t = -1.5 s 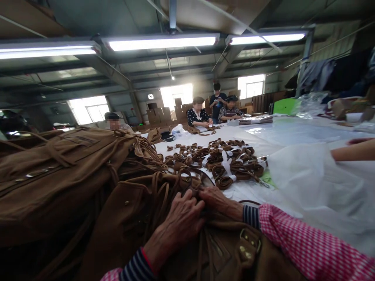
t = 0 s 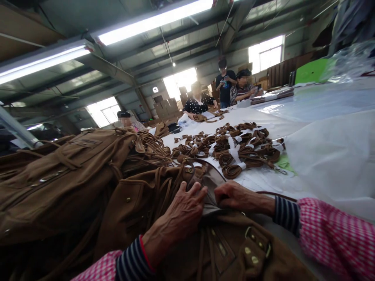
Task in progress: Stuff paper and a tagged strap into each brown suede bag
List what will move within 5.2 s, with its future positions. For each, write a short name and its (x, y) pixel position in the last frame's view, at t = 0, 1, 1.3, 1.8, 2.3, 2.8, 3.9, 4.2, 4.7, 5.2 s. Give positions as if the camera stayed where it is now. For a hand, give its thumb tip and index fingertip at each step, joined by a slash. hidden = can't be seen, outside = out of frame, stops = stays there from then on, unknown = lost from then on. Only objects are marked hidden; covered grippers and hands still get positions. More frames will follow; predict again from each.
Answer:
brown suede bag: (187, 233) (189, 223) (190, 219) (190, 220) (192, 222) (192, 223) (187, 217) (190, 218) (188, 215) (190, 218)
coiled brown strap with white tie: (231, 165) (231, 165) (231, 165) (232, 167) (221, 158) (235, 182) stops
left hand: (195, 214)/(205, 203) (201, 214)/(214, 203) (200, 213)/(214, 206) (202, 213)/(213, 205) (201, 213)/(213, 201) (200, 213)/(211, 205) (197, 208)/(209, 205) stops
right hand: (224, 206)/(225, 209) (223, 202)/(223, 210) (227, 189)/(226, 192) (248, 165)/(238, 164) (226, 150)/(228, 145) (245, 166)/(248, 155) (273, 172)/(267, 169) (274, 175)/(278, 181) (327, 236)/(332, 247) (293, 190)/(300, 196)

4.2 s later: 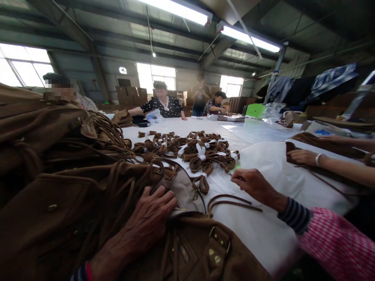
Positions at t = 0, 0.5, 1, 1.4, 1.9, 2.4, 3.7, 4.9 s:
brown suede bag: (146, 226) (146, 224) (148, 227) (150, 235) (148, 237) (151, 239) (145, 232) (152, 241)
left hand: (159, 214)/(174, 207) (159, 211)/(172, 210) (159, 212)/(173, 208) (163, 215)/(174, 213) (156, 218)/(171, 213) (165, 230)/(176, 217) (160, 215)/(175, 212) (167, 214)/(176, 208)
right hand: (233, 180)/(235, 185) (261, 226)/(263, 234) (243, 192)/(246, 197) (229, 191)/(232, 196) (195, 195)/(196, 199) (197, 221)/(195, 227) (238, 169)/(234, 172) (213, 177)/(219, 182)

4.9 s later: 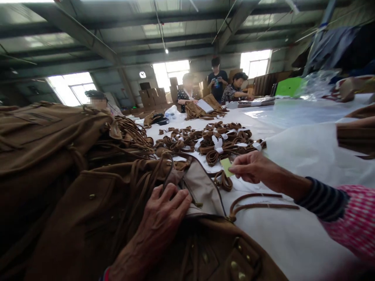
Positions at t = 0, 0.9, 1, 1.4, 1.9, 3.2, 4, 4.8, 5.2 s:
brown suede bag: (170, 228) (167, 230) (167, 230) (168, 234) (168, 241) (166, 247) (169, 240) stops
left hand: (182, 205)/(191, 200) (182, 211)/(192, 209) (181, 215)/(191, 215) (179, 222)/(184, 231) (196, 209)/(186, 216) (201, 214)/(195, 208) (196, 216)/(198, 206) (200, 211)/(201, 210) (199, 208)/(198, 210)
right hand: (228, 171)/(236, 176) (193, 198)/(195, 197) (194, 198)/(196, 199) (208, 210)/(203, 210) (207, 211)/(209, 213) (212, 195)/(208, 194) (211, 205)/(213, 209) (218, 210)/(221, 214) (220, 211)/(221, 216)

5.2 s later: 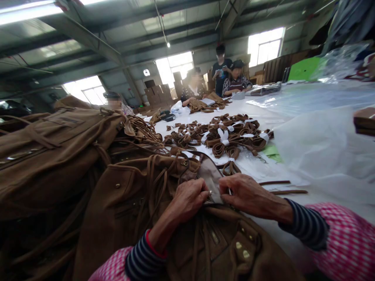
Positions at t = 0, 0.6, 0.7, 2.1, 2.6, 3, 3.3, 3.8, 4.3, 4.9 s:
brown suede bag: (182, 220) (181, 220) (181, 220) (182, 222) (182, 221) (182, 221) (182, 222) (180, 223) (181, 225) (175, 191)
left hand: (207, 193)/(207, 196) (209, 194)/(209, 196) (208, 194)/(208, 196) (207, 194)/(209, 194) (207, 195)/(209, 194) (206, 187)/(202, 195) (205, 186)/(202, 193) (206, 185)/(202, 192) (206, 186)/(202, 193) (200, 186)/(199, 189)
right hand: (226, 195)/(227, 200) (229, 195)/(230, 199) (229, 195)/(229, 199) (219, 191)/(219, 194) (212, 193)/(216, 195) (224, 196)/(226, 200) (222, 196)/(224, 199) (218, 192)/(220, 197) (211, 192)/(217, 196) (202, 194)/(206, 194)

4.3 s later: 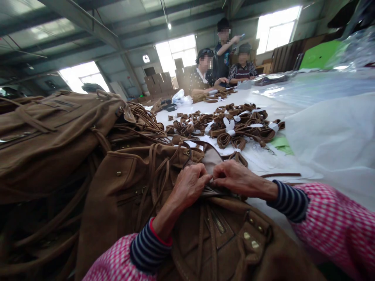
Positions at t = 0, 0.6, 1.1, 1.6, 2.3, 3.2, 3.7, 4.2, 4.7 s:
brown suede bag: (184, 211) (178, 178) (185, 210) (185, 206) (181, 184) (180, 185) (177, 190) (179, 196) (182, 198)
left hand: (210, 174)/(205, 181) (203, 174)/(202, 177) (187, 174)/(192, 177) (190, 160)/(195, 160) (190, 162)/(190, 166) (197, 162)/(197, 162) (198, 160)/(193, 161) (198, 155)/(197, 162) (207, 161)/(206, 164)
right hand: (215, 180)/(221, 184) (205, 181)/(209, 181) (203, 166)/(205, 169) (199, 162)/(197, 165) (198, 164)/(196, 166) (196, 160)/(200, 164) (208, 164)/(205, 168) (196, 152)/(195, 153) (232, 136)/(229, 139)

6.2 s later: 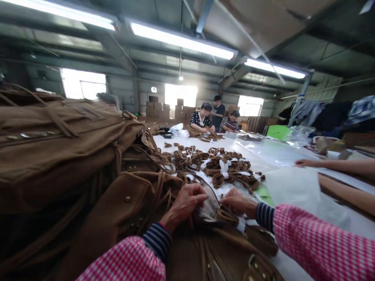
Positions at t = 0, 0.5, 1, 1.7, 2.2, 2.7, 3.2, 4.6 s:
brown suede bag: (185, 234) (184, 246) (184, 251) (187, 251) (188, 249) (188, 249) (188, 249) (188, 242)
coiled brown strap with white tie: (246, 228) (248, 224) (248, 224) (247, 225) (247, 227) (246, 226) (246, 226) (237, 224)
left hand: (209, 195)/(206, 198) (210, 194)/(206, 198) (211, 198)/(208, 202) (210, 199)/(205, 203) (209, 197)/(206, 202) (209, 196)/(206, 199) (208, 196)/(206, 201) (203, 186)/(205, 190)
right hand: (219, 197)/(230, 205) (223, 196)/(215, 186) (216, 187)/(217, 186) (214, 194)/(209, 192) (213, 194)/(206, 185) (214, 195)/(205, 186) (214, 194)/(207, 182) (208, 178)/(209, 179)

